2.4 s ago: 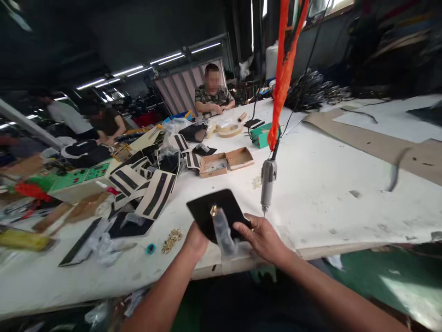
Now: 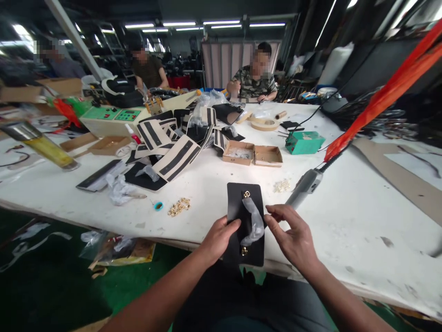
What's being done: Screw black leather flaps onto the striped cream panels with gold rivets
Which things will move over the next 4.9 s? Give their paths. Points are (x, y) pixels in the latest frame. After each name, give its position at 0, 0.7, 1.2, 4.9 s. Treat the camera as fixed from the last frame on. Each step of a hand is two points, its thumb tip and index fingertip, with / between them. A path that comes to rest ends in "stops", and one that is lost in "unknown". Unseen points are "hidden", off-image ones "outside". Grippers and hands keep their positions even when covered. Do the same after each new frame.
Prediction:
black and striped cream panel with wrapped handle and two gold fittings: (245, 224) (247, 232) (251, 240) (180, 163)
black and striped cream panel with wrapped handle: (178, 158) (178, 158) (178, 158) (240, 204)
left hand: (248, 217)/(252, 216) (248, 207)/(252, 202) (252, 209)/(256, 206) (249, 237)/(241, 219)
right hand: (272, 218)/(271, 210) (259, 208)/(257, 209) (267, 213)/(257, 213) (261, 217)/(264, 204)

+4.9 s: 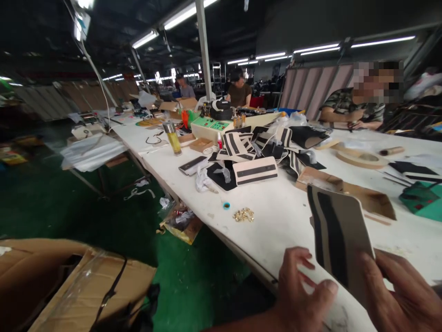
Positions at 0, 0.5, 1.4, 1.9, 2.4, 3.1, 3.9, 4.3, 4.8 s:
black and striped cream panel with wrapped handle: (340, 242) (279, 252) (290, 281) (269, 280) (260, 275) (266, 260) (303, 284) (305, 289) (310, 291)
small gold rivet fitting: hidden hidden hidden hidden hidden (287, 235) (316, 269) (317, 276) (321, 276)
left hand: (343, 288)/(315, 256) (331, 289)/(325, 267) (295, 260)/(301, 263) (271, 262)/(277, 264) (258, 255)/(265, 250) (264, 250)/(265, 239) (304, 278)/(298, 259) (309, 289)/(301, 263) (316, 304)/(310, 273)

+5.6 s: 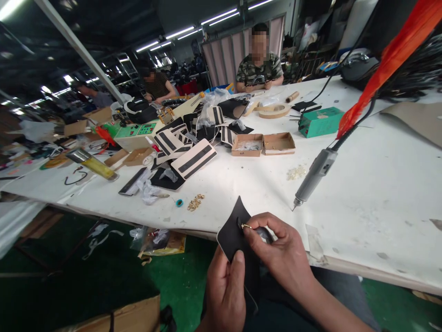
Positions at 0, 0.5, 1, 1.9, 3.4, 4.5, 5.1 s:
black and striped cream panel with wrapped handle: (240, 249) (240, 245) (242, 245) (247, 258) (261, 250) (276, 260) (261, 251)
left hand: (244, 250)/(243, 230) (242, 245)/(244, 237) (240, 247)/(240, 231) (240, 226)/(248, 213) (260, 207)/(258, 191) (262, 213)/(260, 199) (264, 208)/(267, 197)
right hand: (252, 228)/(254, 232) (255, 225)/(253, 229) (253, 226)/(249, 229) (255, 226)/(251, 225) (264, 206)/(265, 214) (267, 212)/(267, 217) (270, 207)/(268, 212)

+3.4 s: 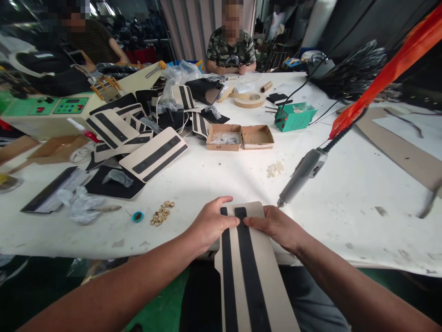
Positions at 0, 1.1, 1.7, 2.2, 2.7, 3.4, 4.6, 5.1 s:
black and striped cream panel with wrapped handle: (250, 275) (265, 278) (249, 271) (262, 300) (269, 310) (264, 298) (262, 299) (259, 298)
left hand: (246, 219)/(240, 197) (247, 224)/(242, 205) (249, 217)/(249, 201) (253, 229)/(253, 207) (256, 248)/(253, 223) (253, 243)/(256, 221) (260, 246)/(260, 234) (260, 246)/(259, 235)
right hand: (251, 218)/(250, 225) (252, 221)/(250, 225) (256, 216)/(252, 220) (260, 227)/(260, 234) (263, 245)/(269, 254) (265, 240)/(268, 245) (264, 240)/(266, 242) (274, 235)/(276, 237)

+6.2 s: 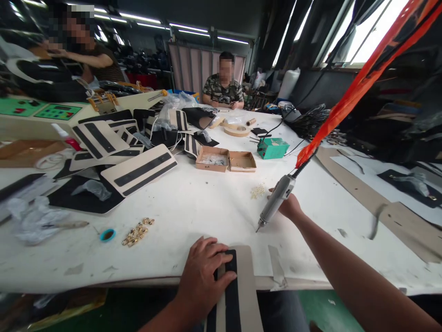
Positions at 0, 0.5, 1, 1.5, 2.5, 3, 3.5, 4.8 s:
black and striped cream panel with wrapped handle: (233, 300) (233, 298) (234, 309) outside (236, 326) (231, 302) outside outside
gray electric screwdriver: (276, 200) (276, 200) (276, 200) (276, 200) (276, 200) (276, 200) (281, 203) (272, 239)
left hand: (233, 270)/(238, 259) (239, 273)/(239, 260) (239, 273)/(239, 260) (243, 274)/(241, 260) (242, 273)/(240, 261) (237, 274)/(239, 261) (240, 273)/(241, 260) (247, 279)/(243, 262)
right hand: (277, 197)/(278, 195) (272, 193)/(272, 193) (274, 191)/(277, 194) (275, 257)/(278, 260) (241, 263)/(242, 268) (260, 246)/(263, 245) (276, 190)/(276, 191) (245, 236)/(251, 242)

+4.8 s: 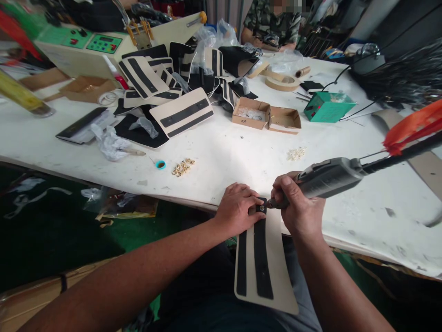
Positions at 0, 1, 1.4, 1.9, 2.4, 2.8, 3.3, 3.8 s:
gray electric screwdriver: (319, 182) (316, 180) (314, 179) (312, 179) (311, 177) stops
right hand: (289, 175)/(289, 184) (286, 176)/(285, 182) (285, 176)/(285, 184) (283, 177)/(284, 190) (279, 178)/(280, 193) (276, 182)/(280, 194) stops

